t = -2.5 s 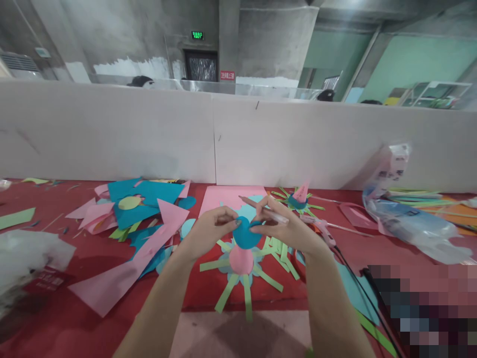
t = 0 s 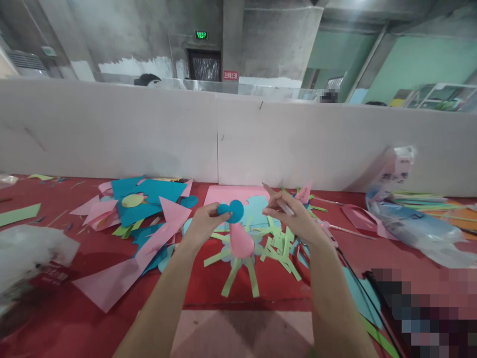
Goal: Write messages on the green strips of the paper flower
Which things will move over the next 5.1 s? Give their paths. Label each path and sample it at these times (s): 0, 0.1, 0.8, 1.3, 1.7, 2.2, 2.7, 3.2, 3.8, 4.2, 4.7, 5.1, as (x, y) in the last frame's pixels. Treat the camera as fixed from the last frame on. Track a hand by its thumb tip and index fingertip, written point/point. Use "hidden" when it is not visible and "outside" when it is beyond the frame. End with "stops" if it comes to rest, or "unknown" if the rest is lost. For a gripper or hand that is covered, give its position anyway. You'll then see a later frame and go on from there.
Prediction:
teal paper heart: (232, 212) (223, 206) (244, 214) (252, 223) (244, 205) (203, 217) hidden hidden hidden hidden (199, 219) (199, 219)
paper flower with pink cone and green strips: (241, 244) (238, 243) (240, 240) (244, 247) (244, 247) (244, 247) (244, 247) (244, 247) (244, 231) (240, 232) stops
pink pen: (279, 199) (283, 197) (300, 193) (272, 209) (274, 199) (275, 199) (258, 207) (254, 208) (273, 195) (254, 204) (272, 196) (292, 216)
left hand: (232, 213)/(229, 216) (223, 206)/(222, 208) (239, 215)/(240, 215) (249, 224)/(250, 226) (235, 209)/(234, 211) (198, 218)/(194, 215) unknown
right hand: (268, 210)/(272, 207) (272, 206)/(276, 204) (288, 194)/(290, 193) (265, 223)/(266, 218) (264, 207)/(266, 204) (262, 208)/(265, 205) (250, 223)/(250, 217) (248, 225)/(246, 220) (265, 212)/(263, 209) (246, 215)/(248, 214) (267, 194)/(261, 195) (300, 212)/(291, 214)

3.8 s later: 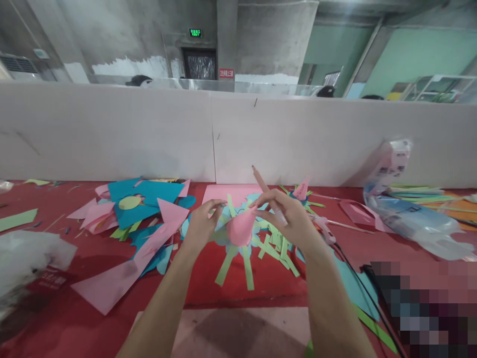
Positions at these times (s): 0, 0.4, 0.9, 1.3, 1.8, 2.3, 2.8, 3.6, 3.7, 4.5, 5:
pink pen: (267, 193) (250, 202) (268, 193) (288, 213) (264, 244) (269, 244) (261, 243) stops
left hand: (221, 206)/(227, 202) (222, 209)/(223, 201) (233, 241)/(236, 250) (257, 292)/(254, 262) (257, 296)/(251, 266) (257, 293)/(245, 263) stops
right hand: (259, 210)/(257, 207) (242, 213)/(244, 212) (262, 192)/(257, 193) (296, 209)/(287, 211) (249, 235)/(251, 248) (252, 233)/(257, 246) (246, 236)/(250, 246) stops

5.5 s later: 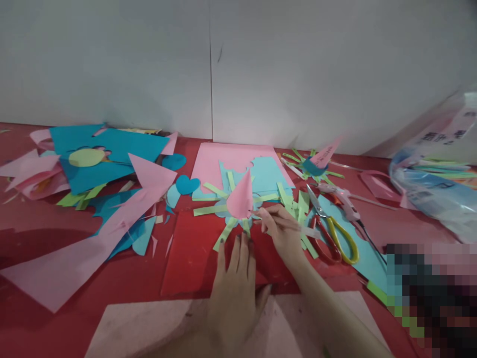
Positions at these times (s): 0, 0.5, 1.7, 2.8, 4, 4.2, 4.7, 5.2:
pink pen: (284, 223) (276, 217) (276, 217) (276, 231) (287, 224) (290, 226) (274, 222) (273, 224)
right hand: (263, 213)/(261, 218) (255, 215)/(261, 222) (257, 214)/(263, 224) (263, 213)/(258, 211) (272, 210)/(261, 208) (267, 212)/(260, 216) (254, 216)/(259, 227) (253, 218)/(259, 228)

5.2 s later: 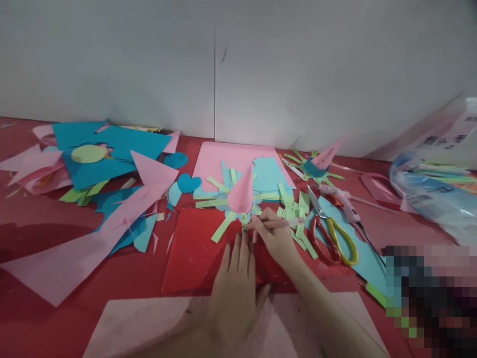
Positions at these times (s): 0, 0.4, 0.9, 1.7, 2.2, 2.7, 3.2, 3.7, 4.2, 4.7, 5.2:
pink pen: (274, 224) (275, 224) (276, 224) (278, 221) (278, 228) (271, 226) (298, 230) (281, 229) (278, 226) stops
right hand: (254, 217)/(260, 228) (255, 216)/(259, 227) (254, 217)/(260, 228) (260, 214)/(265, 225) (269, 211)/(264, 208) (270, 219)/(262, 212) (277, 209)/(268, 207) (253, 218)/(261, 233) stops

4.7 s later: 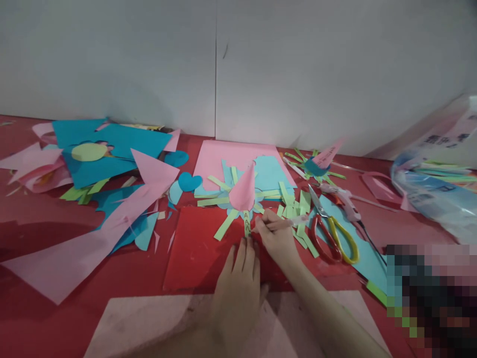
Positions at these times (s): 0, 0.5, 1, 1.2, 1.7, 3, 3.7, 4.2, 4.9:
pink pen: (279, 224) (279, 225) (274, 229) (270, 228) (266, 230) (285, 228) (282, 226) (280, 228) (279, 230)
left hand: (266, 277)/(256, 249) (267, 277)/(256, 249) (268, 278)/(258, 247) (269, 279)/(257, 247) (268, 278)/(257, 245) (258, 274)/(256, 255) stops
right hand: (256, 218)/(266, 231) (256, 217)/(263, 231) (267, 211)/(263, 207) (262, 214)/(262, 209) (262, 217)/(257, 209) (254, 217)/(261, 230) (256, 218)/(263, 234) (253, 221)/(261, 237) (253, 222)/(262, 237)

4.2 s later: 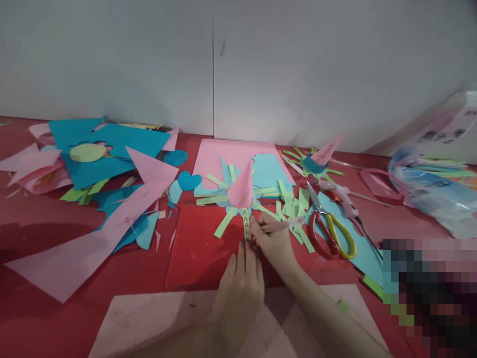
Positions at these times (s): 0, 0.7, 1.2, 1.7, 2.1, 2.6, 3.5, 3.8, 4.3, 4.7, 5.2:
pink pen: (279, 225) (278, 227) (285, 231) (268, 238) (266, 238) (271, 241) (282, 226) stops
left hand: (255, 271)/(254, 252) (256, 271)/(254, 252) (262, 280)/(255, 257) (262, 284)/(258, 256) (266, 282)/(259, 251) (266, 280)/(258, 252) stops
right hand: (252, 219)/(260, 234) (253, 219)/(261, 234) (263, 212)/(260, 213) (259, 214)/(253, 207) (257, 216)/(253, 211) (261, 214)/(254, 208) (256, 216)/(265, 233) stops

